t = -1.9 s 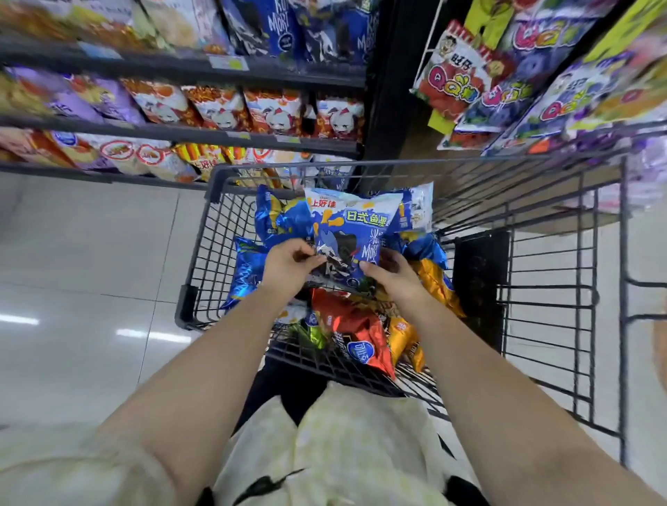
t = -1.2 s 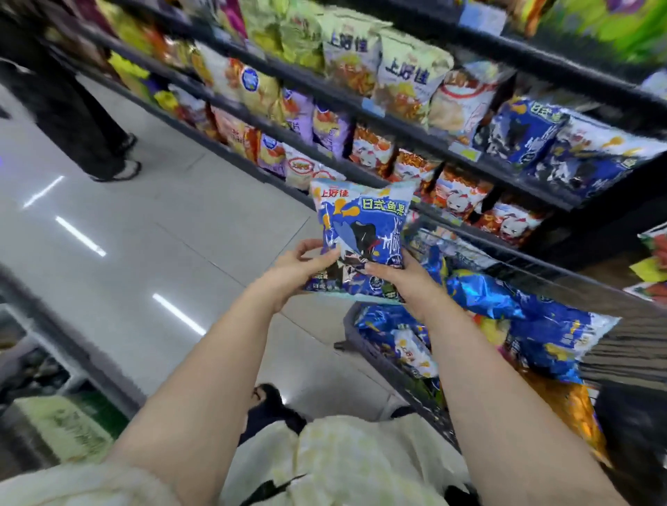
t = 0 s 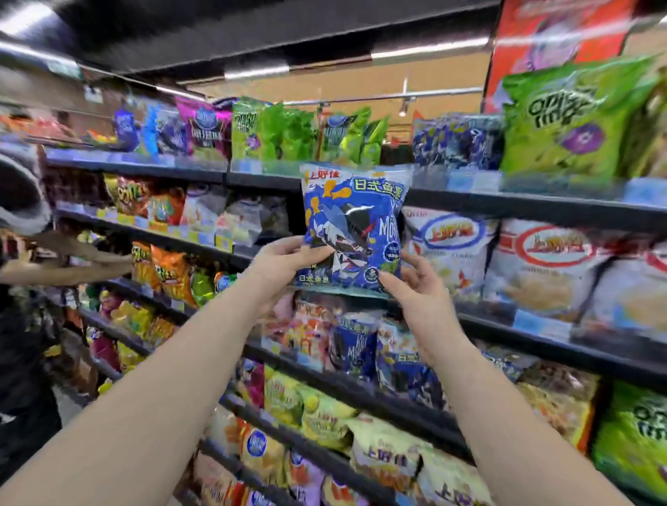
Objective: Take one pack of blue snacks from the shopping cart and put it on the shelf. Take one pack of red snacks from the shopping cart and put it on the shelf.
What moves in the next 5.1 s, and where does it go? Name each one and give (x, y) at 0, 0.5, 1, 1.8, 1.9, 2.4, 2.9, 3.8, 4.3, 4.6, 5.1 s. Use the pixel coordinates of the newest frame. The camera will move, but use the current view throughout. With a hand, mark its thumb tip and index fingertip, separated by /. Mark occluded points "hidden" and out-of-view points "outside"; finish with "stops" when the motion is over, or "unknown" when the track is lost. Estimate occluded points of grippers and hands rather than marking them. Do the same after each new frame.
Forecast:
blue snack pack: (352, 230) (420, 97) (462, 155) (475, 156) (476, 157) (475, 162) (448, 144) stops
left hand: (333, 254)/(331, 248) (392, 114)/(382, 106) (430, 143)/(427, 148) (449, 148)/(439, 116) (448, 151)/(436, 121) (440, 132)/(446, 120) (493, 103)/(504, 86) unknown
right hand: (379, 274)/(391, 254) (432, 130)/(450, 92) (453, 143)/(489, 96) (465, 159)/(478, 109) (465, 160)/(477, 111) (457, 134)/(456, 112) (530, 124)/(531, 93) unknown

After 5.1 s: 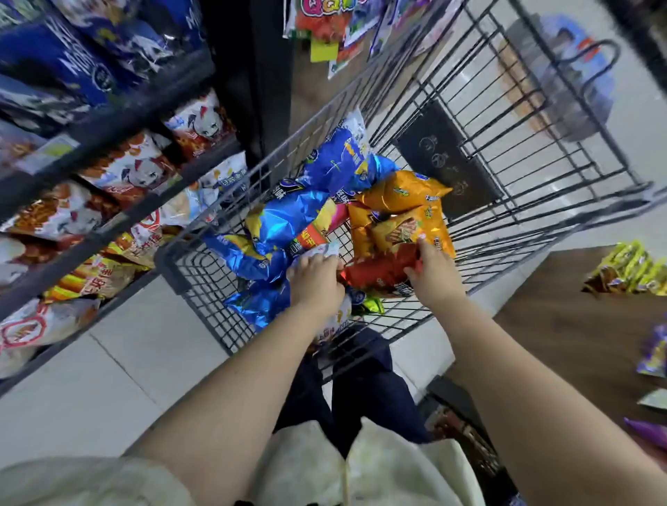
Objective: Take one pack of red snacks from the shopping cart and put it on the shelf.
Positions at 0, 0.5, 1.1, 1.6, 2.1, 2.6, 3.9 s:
red tomato chip pack: (380, 269) (348, 250) (314, 230) (284, 268) (195, 400) outside hidden
left hand: (334, 280)/(340, 266) (359, 272)/(332, 230) (324, 240)/(288, 220) (271, 267)/(254, 255) (218, 455)/(176, 426) outside unknown
right hand: (407, 270)/(420, 244) (348, 227)/(344, 224) (341, 204)/(349, 182) (320, 306)/(303, 264) (245, 416)/(227, 374) outside unknown

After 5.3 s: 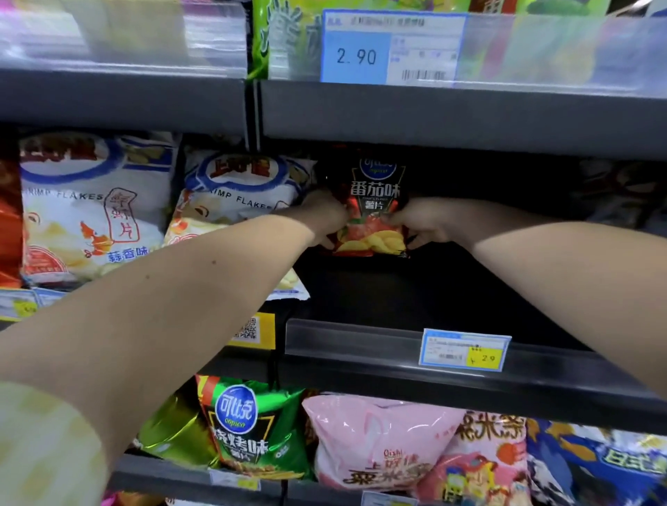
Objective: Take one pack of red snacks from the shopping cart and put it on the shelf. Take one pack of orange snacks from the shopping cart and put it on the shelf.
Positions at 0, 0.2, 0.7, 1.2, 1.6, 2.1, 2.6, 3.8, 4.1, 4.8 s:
left hand: (354, 210)/(340, 202) (358, 208)/(345, 207) (382, 234)/(388, 217) (637, 295)/(651, 281) unknown
right hand: (380, 221)/(383, 219) (376, 218)/(381, 217) (398, 244)/(411, 231) outside unknown

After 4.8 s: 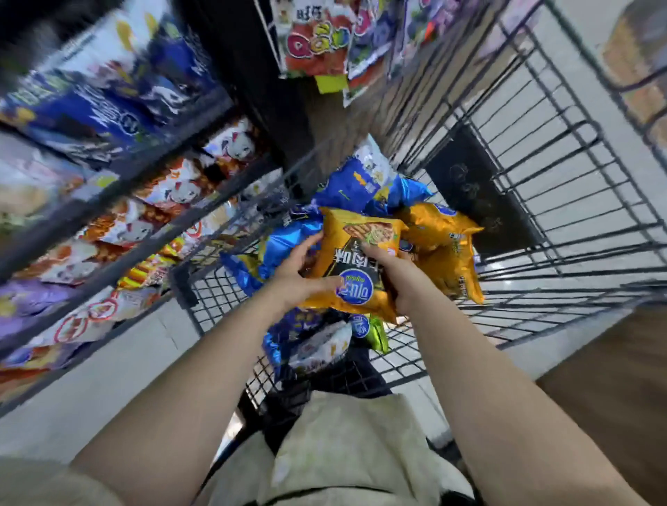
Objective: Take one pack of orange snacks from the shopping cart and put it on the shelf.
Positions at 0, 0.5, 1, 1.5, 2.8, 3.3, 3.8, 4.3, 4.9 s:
orange beef chip pack: (354, 263) (104, 354) outside outside hidden hidden hidden hidden hidden
left hand: (346, 278)/(322, 232) (125, 409)/(129, 347) outside outside unknown
right hand: (354, 243)/(379, 247) (114, 339)/(130, 304) outside outside unknown

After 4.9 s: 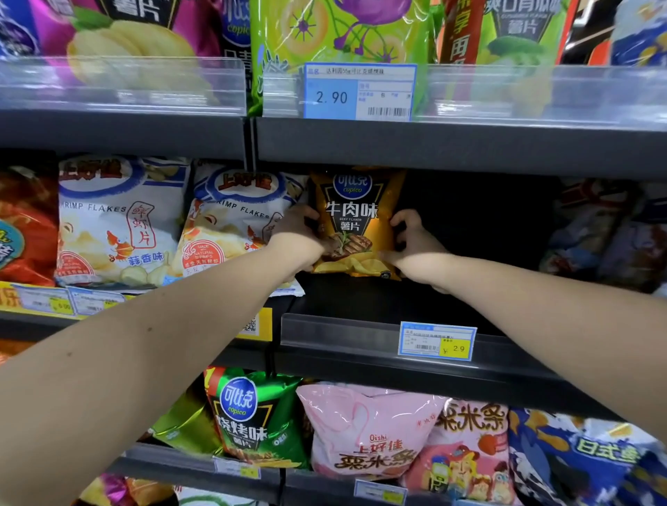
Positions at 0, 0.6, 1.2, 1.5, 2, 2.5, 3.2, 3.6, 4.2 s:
left hand: (340, 242)/(318, 217) (364, 248)/(370, 229) outside unknown
right hand: (378, 251)/(390, 221) (420, 280)/(412, 248) outside unknown

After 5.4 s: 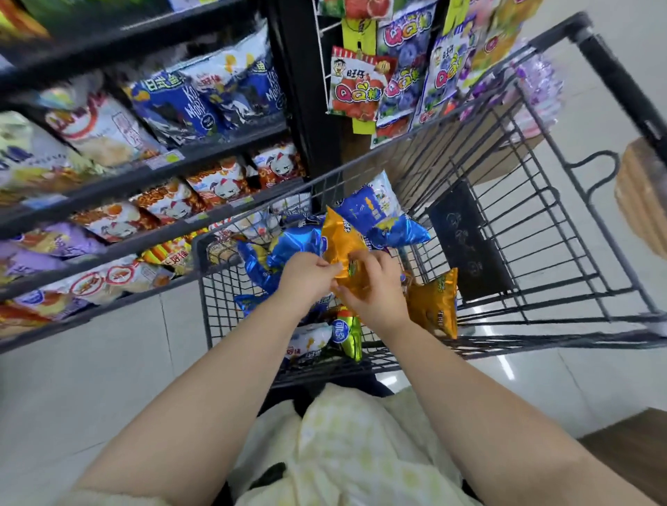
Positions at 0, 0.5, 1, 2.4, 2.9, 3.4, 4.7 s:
orange beef chip pack: (344, 250) (292, 281) (206, 277) outside hidden hidden outside
left hand: (341, 262)/(337, 275) (287, 285)/(292, 291) (148, 330)/(143, 311) outside unknown
right hand: (337, 287)/(353, 255) (300, 292)/(301, 289) (173, 250)/(173, 246) outside unknown

